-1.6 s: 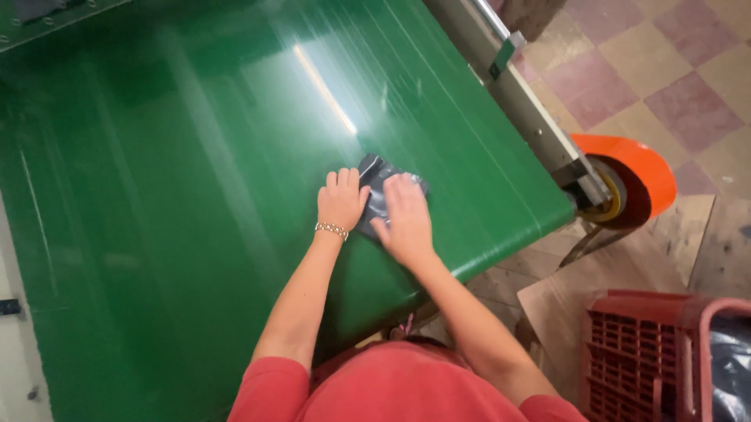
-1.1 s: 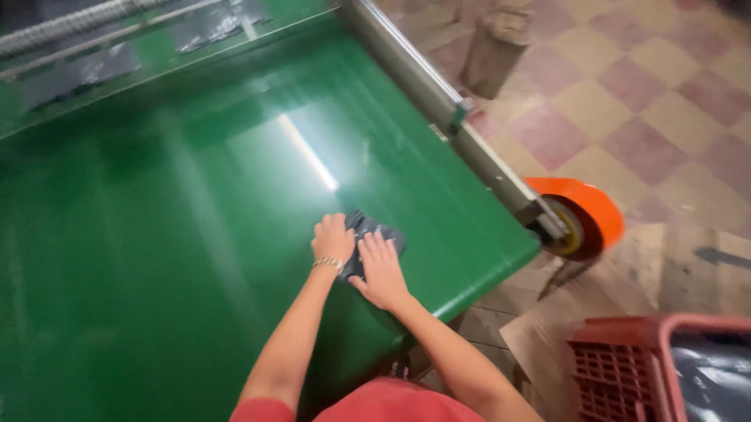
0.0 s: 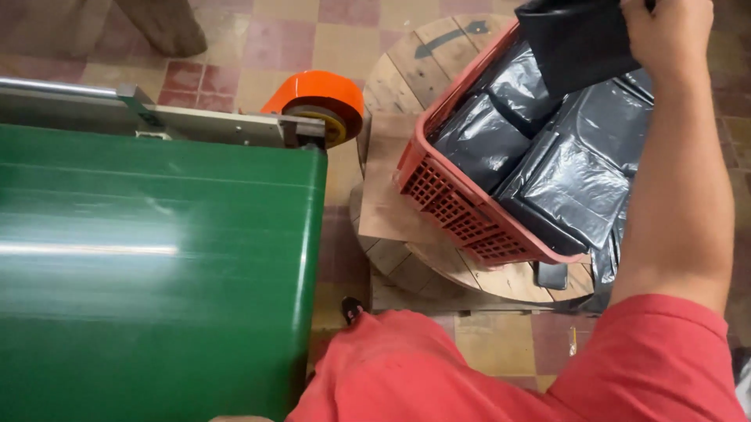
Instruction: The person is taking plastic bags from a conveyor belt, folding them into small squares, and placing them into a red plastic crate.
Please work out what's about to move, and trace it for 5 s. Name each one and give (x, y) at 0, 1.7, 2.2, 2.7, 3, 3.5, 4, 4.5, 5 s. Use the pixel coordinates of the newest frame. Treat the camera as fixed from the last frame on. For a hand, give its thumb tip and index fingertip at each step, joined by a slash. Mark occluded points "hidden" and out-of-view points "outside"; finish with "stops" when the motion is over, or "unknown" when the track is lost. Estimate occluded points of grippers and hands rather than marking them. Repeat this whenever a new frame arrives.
black plastic bag: outside outside outside outside outside outside outside outside (156, 306)

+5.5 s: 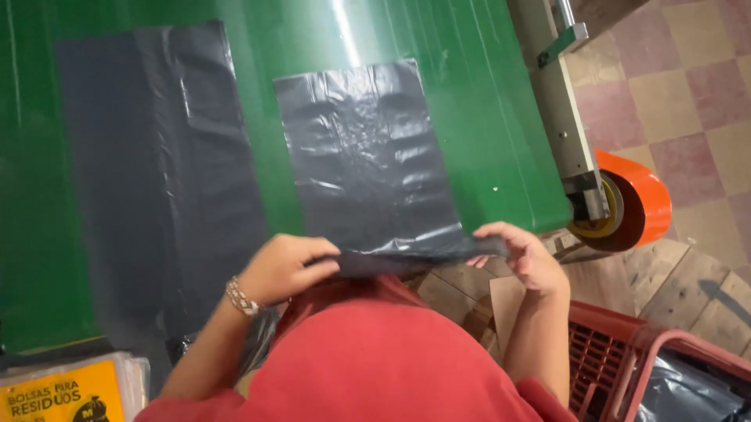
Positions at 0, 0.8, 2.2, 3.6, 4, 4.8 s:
black plastic bag: (366, 170) (358, 145) (359, 174) (395, 186) stops
left hand: (335, 263)/(340, 258) (293, 98)/(280, 89) (318, 210)/(304, 185) (331, 216)/(314, 198) (192, 320)/(173, 296) (97, 335)/(99, 319)
right hand: (504, 258)/(474, 231) (413, 91)/(422, 81) (421, 194)/(414, 188) (396, 232)/(402, 227) (254, 308)/(227, 273) (260, 290)/(243, 282)

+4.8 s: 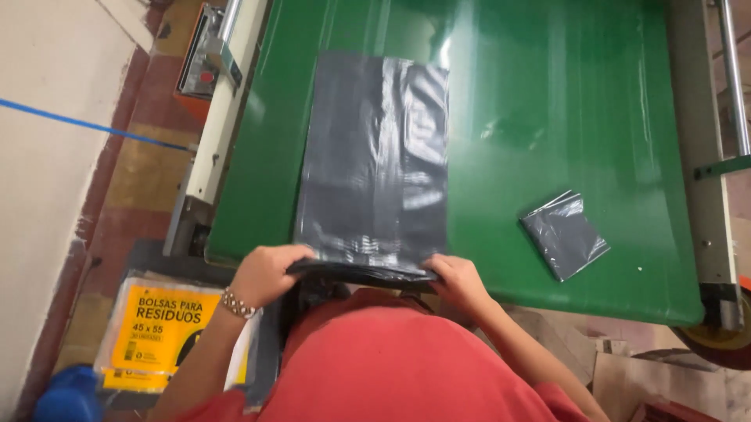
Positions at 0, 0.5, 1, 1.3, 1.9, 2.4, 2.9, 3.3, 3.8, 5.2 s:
black plastic bag: (564, 236) (564, 236) (564, 236) (564, 236) (564, 236) (564, 236) (564, 236) (564, 236) (564, 236) (707, 349)
black plastic bag: (375, 166) (365, 161) (365, 150) (366, 145) (357, 170) (359, 175) (388, 201) (397, 194) (419, 198) (643, 314)
left hand: (305, 268)/(311, 254) (312, 108)/(305, 103) (317, 99)/(299, 101) (355, 151)/(343, 133) (283, 118)/(318, 116) (311, 197)/(305, 171) (370, 219)/(364, 219) (383, 176)/(366, 177) (435, 179)/(427, 172) (732, 340)/(742, 316)
right hand: (427, 280)/(420, 267) (426, 125)/(428, 118) (410, 96)/(426, 78) (408, 110)/(425, 89) (418, 171)/(417, 169) (415, 213)/(405, 192) (364, 247)/(356, 240) (420, 207)/(415, 207) (454, 222)/(477, 210) (716, 360)/(738, 353)

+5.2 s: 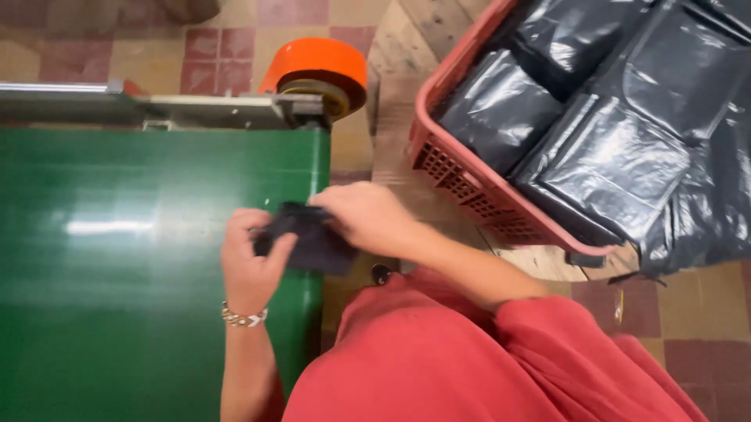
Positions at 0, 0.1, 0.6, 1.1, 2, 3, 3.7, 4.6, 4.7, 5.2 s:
black plastic bag: (310, 244) (370, 209) (508, 98) (505, 104) (499, 104) (495, 102) (494, 92) hidden hidden hidden
black plastic bag: (305, 234) (365, 200) (509, 93) (508, 97) (502, 100) (498, 97) (495, 85) hidden hidden hidden
left hand: (291, 235)/(264, 220) (335, 214)/(308, 193) (503, 152)/(475, 153) (537, 157)/(481, 157) (535, 157)/(483, 165) (476, 179)/(450, 168) (480, 146)/(462, 137) (331, 418)/(323, 419) outside outside
right hand: (326, 219)/(314, 199) (405, 179)/(396, 154) (531, 71)/(535, 43) (482, 107)/(507, 40) (468, 98)/(501, 45) (500, 132)/(483, 69) (493, 118)/(482, 59) (279, 279)/(247, 272) (276, 326)/(247, 324) (295, 370)/(276, 365)

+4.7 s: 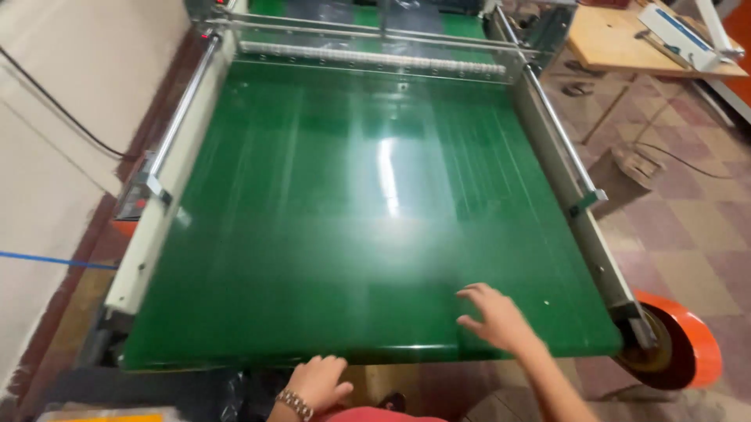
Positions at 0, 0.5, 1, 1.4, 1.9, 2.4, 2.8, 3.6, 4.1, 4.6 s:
black plastic bag: (414, 26) (414, 26) (414, 26) (414, 26) (447, 233) (452, 240) (443, 240) (432, 232) (433, 238) (437, 242)
left hand: (353, 386)/(342, 375) (319, 410)/(312, 394) (378, 364)/(379, 352) (426, 338)/(428, 311) (434, 357)/(444, 314) (422, 339)/(424, 330) (412, 224)/(408, 222) (412, 196)/(405, 183) (369, 198)/(402, 214) (390, 235)/(376, 217)
right hand: (463, 320)/(461, 295) (419, 340)/(421, 321) (470, 316)/(477, 299) (492, 296)/(510, 283) (501, 318)/(533, 317) (545, 315)/(539, 306) (507, 251)/(515, 247) (461, 199)/(470, 189) (486, 234)/(483, 227) (481, 264)/(481, 256)

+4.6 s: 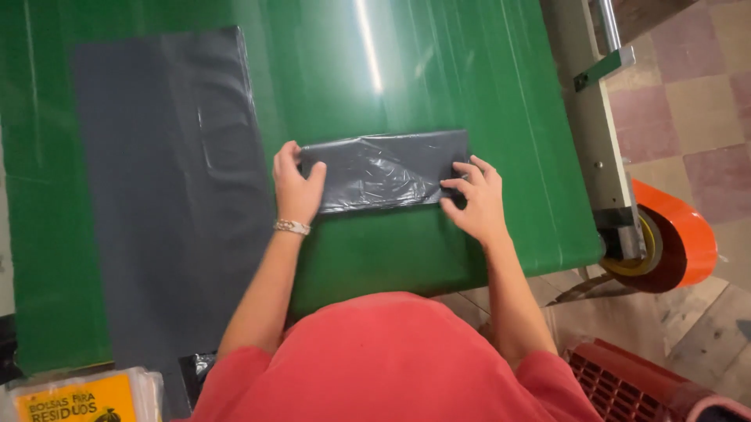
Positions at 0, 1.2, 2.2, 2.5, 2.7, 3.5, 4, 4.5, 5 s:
black plastic bag: (385, 171) (414, 188) stops
black plastic bag: (170, 205) (170, 205) (170, 205) (200, 213) (199, 204) (214, 190) (218, 157) (196, 155) (221, 162)
left hand: (324, 166)/(300, 144) (369, 172)/(379, 193) (257, 349)/(230, 309) (191, 346)/(177, 319) (142, 337)/(145, 322) (93, 176)/(93, 167) (127, 114)/(84, 88) (195, 227)/(178, 184) (145, 144)/(180, 139)
right hand: (443, 197)/(443, 186) (418, 232)/(408, 227) (284, 311)/(271, 280) (277, 344)/(239, 315) (268, 328)/(245, 310) (250, 166)/(256, 158) (233, 97)/(241, 61) (228, 173)/(223, 150) (233, 105)/(238, 91)

